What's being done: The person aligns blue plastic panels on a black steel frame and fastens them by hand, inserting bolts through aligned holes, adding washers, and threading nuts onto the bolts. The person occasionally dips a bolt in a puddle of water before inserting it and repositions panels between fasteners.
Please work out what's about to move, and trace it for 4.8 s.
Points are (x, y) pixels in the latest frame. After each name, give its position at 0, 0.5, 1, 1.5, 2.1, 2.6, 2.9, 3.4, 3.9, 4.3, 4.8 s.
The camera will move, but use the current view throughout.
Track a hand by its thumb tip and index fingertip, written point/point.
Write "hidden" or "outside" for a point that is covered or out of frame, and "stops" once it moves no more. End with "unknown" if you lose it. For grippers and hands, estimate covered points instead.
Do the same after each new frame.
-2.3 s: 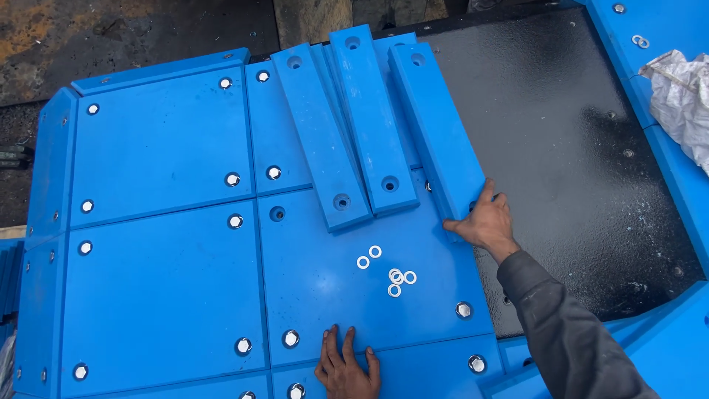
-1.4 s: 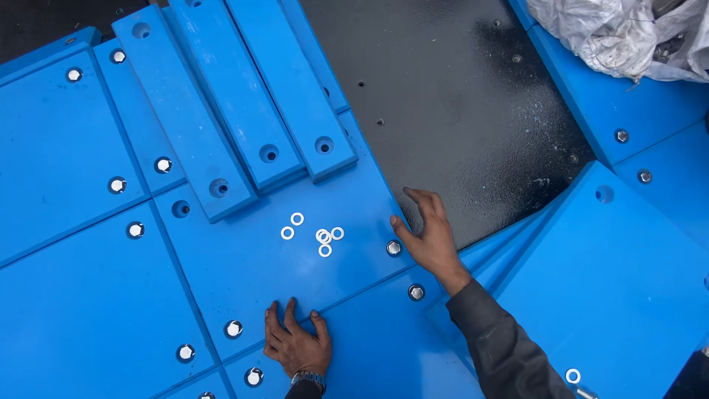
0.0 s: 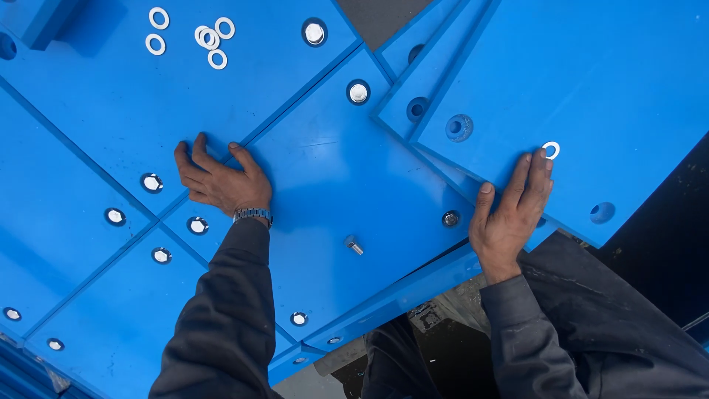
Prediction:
large blue four-hole panel: (582, 94) (582, 94) (544, 97) (614, 48) (593, 28) outside outside outside outside outside outside
large blue four-hole panel: (415, 94) (415, 94) (415, 94) (415, 94) (415, 94) (415, 94) (415, 94) (415, 94) (415, 94) (415, 94) (545, 88)
metal washer: (551, 150) (284, 207) (238, 216) (263, 206) stops
left hand: (231, 147)/(196, 139) (286, 247)/(268, 223) (272, 222)/(239, 202) (391, 180)/(370, 154) (382, 161)/(356, 138) (384, 161)/(359, 138) (383, 158)/(360, 136) (381, 160)/(360, 140) (387, 163)/(367, 150) (387, 162)/(368, 149) (380, 148)/(359, 127)
right hand: (486, 184)/(522, 156) (366, 274)/(368, 248) (561, 223)/(606, 208) (589, 223)/(637, 217) (566, 201)/(628, 185) (473, 102)/(560, 78) outside outside outside outside (556, 190)/(593, 194)

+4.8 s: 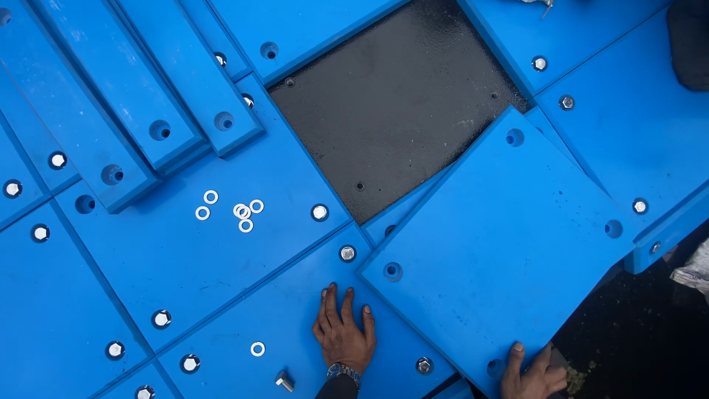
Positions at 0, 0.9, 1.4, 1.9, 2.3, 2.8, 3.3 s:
large blue four-hole panel: (498, 249) (441, 137) (409, 108) (395, 111) stops
large blue four-hole panel: (388, 224) (388, 224) (388, 224) (510, 245) (508, 235) (508, 239) (501, 241)
left hand: (365, 308)/(350, 289) (371, 311)/(353, 292) (371, 313)/(353, 293) (372, 312)/(354, 293) (465, 382)/(457, 347) (491, 376)/(486, 368) (491, 373)/(484, 366)
right hand: (519, 344)/(552, 349) (430, 236)/(483, 240) (405, 207)/(460, 194) (476, 252)/(484, 226) (589, 259)/(607, 247) (599, 280)/(608, 262) (597, 271)/(595, 256)

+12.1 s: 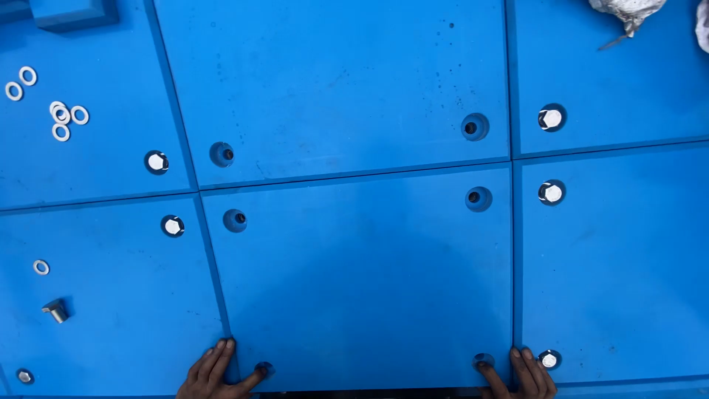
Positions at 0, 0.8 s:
large blue four-hole panel: (360, 283) (368, 248)
right hand: (479, 382)/(486, 362) (486, 369)/(509, 352)

